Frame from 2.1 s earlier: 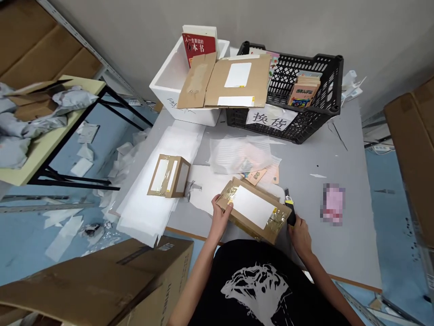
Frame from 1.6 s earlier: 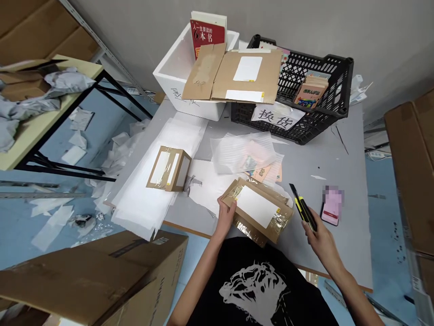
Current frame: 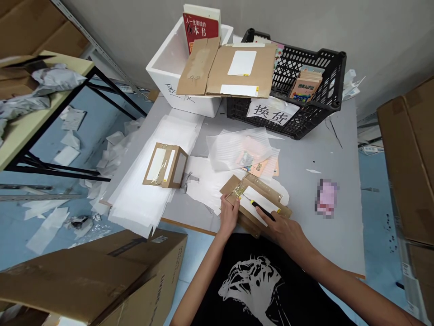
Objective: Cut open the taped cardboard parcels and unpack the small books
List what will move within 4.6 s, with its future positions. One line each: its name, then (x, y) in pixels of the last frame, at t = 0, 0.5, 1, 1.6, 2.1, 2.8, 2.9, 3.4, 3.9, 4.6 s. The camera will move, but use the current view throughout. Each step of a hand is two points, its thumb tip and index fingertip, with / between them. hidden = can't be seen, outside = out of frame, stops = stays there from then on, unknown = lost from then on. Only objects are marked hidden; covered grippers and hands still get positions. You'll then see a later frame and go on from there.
black and yellow utility knife: (262, 209) (264, 207) (258, 203) (261, 207) (258, 205) (258, 207) (257, 207) (262, 210) (295, 236) (323, 239)
right hand: (279, 225)/(257, 209) (286, 222)/(261, 205) (276, 216)/(255, 202) (276, 222)/(256, 206) (274, 218)/(254, 204) (275, 221)/(255, 206) (272, 220)/(254, 205) (275, 223)/(257, 208) (320, 258)/(291, 234) (358, 273)/(329, 239)

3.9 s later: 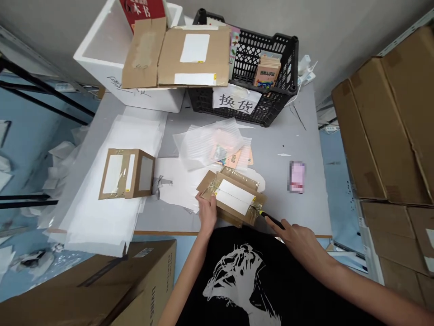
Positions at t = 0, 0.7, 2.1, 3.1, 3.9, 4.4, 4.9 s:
taped cardboard box with white label: (233, 198) (234, 198) (235, 193) (235, 193) (235, 198) (247, 200) (233, 191)
black and yellow utility knife: (271, 219) (294, 217) (273, 198) (275, 206) (282, 197) (273, 195) (225, 169)
left hand: (212, 194)/(204, 191) (215, 194)/(200, 186) (247, 206)/(242, 180) (247, 205)/(242, 179) (233, 191)/(228, 182) (241, 192)/(234, 187) (236, 214)/(233, 218)
right hand: (294, 234)/(268, 218) (323, 239)/(298, 216) (284, 216)/(268, 193) (289, 227)/(272, 203) (284, 207)/(286, 195) (278, 198)/(272, 191) (229, 171)/(227, 169)

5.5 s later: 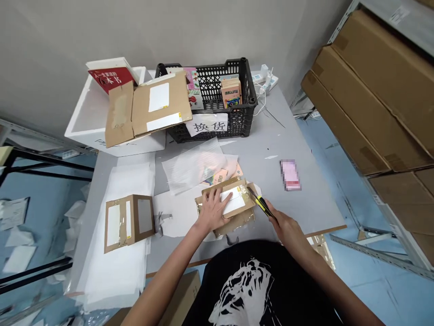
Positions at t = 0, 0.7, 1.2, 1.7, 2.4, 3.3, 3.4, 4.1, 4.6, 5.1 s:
black and yellow utility knife: (262, 205) (261, 204) (262, 210) (270, 173) (260, 181) stops
left hand: (230, 217)/(231, 194) (235, 216)/(232, 195) (234, 217)/(233, 195) (235, 216)/(232, 194) (227, 206)/(221, 189) (214, 198)/(223, 187) (214, 198)/(223, 187) (231, 196)/(241, 183) (228, 197)/(236, 184) (235, 201)/(235, 186)
right hand: (272, 217)/(266, 199) (275, 220)/(257, 201) (275, 226)/(258, 207) (275, 188)/(274, 172) (244, 207)/(255, 193) (244, 207)/(248, 195) (244, 207)/(248, 195) (240, 210)/(245, 196) (250, 198)/(251, 191) (263, 189)/(262, 181)

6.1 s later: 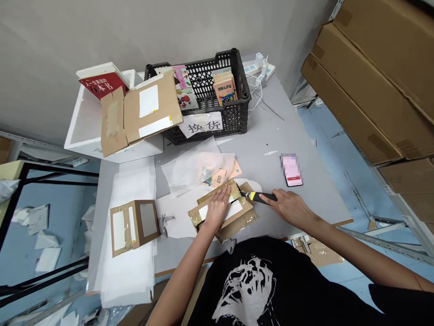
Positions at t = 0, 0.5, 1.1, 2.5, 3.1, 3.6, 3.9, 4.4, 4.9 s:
taped cardboard box with white label: (222, 209) (224, 210) (224, 214) (212, 214) (218, 211) (181, 214) (190, 209) stops
black and yellow utility knife: (260, 197) (271, 181) (264, 189) (264, 189) (263, 184) (268, 187) (241, 204) (232, 206) (228, 207)
left hand: (225, 202)/(230, 188) (222, 207)/(229, 189) (200, 216)/(205, 205) (217, 227)/(214, 211) (213, 234)/(215, 230) (204, 222)/(204, 217) (203, 213)/(203, 211) (203, 214)/(200, 217) (204, 213)/(199, 216)
right hand: (274, 202)/(261, 196) (277, 190)/(273, 180) (232, 214)/(242, 190) (214, 198)/(210, 183) (266, 199)/(270, 187) (271, 198)/(271, 183) (250, 208)/(243, 197) (241, 207)/(232, 201) (240, 210)/(232, 204)

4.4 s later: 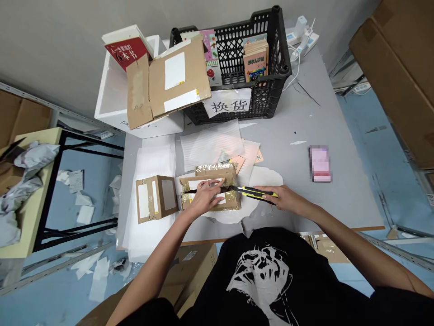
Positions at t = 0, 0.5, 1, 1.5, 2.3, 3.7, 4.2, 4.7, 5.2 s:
taped cardboard box with white label: (210, 189) (210, 190) (209, 190) (209, 192) (210, 203) (219, 210) (208, 209) (204, 199) (207, 194)
black and yellow utility knife: (256, 193) (252, 193) (259, 205) (289, 177) (279, 187) (279, 187) (279, 187) (277, 173) (264, 178)
left hand: (223, 197)/(218, 199) (223, 196)/(218, 198) (223, 192)/(218, 197) (221, 195)/(217, 197) (217, 212)/(215, 209) (201, 187)/(197, 183) (218, 196)/(219, 196) (222, 201)/(215, 204) (224, 202)/(217, 204)
right hand: (264, 196)/(254, 188) (263, 199)/(254, 191) (265, 209)/(256, 198) (293, 193)/(292, 178) (226, 191)/(219, 180) (241, 193)/(237, 181) (246, 215)/(243, 200) (274, 186)/(278, 177) (271, 185)/(264, 175)

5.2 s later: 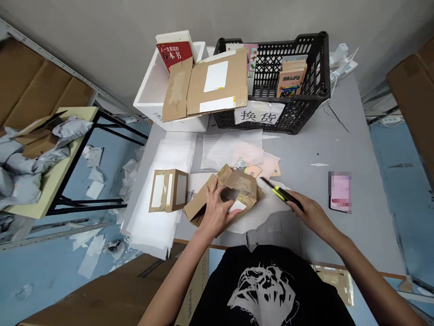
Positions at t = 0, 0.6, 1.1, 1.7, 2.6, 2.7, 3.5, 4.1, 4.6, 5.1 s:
taped cardboard box with white label: (222, 197) (226, 199) (228, 203) (230, 206) (229, 205) (229, 204) (220, 214) (221, 220) (222, 204) (233, 210)
black and yellow utility knife: (283, 195) (261, 193) (272, 202) (283, 208) (285, 212) (299, 198) (295, 205) stops
left hand: (239, 209)/(230, 210) (241, 213)/(232, 213) (245, 216)/(238, 216) (245, 220)/(238, 221) (244, 215)/(238, 216) (242, 212)/(236, 213) (246, 235)/(245, 233) (203, 231)/(197, 220) (194, 229)/(203, 211) (220, 234)/(219, 219)
right hand: (289, 202)/(283, 191) (273, 189)/(261, 191) (280, 199)/(266, 200) (285, 207)/(270, 208) (295, 211)/(282, 208) (305, 201)/(293, 194) (247, 202)/(250, 191) (245, 202)/(243, 201) (249, 195)/(248, 184) (269, 200)/(263, 201)

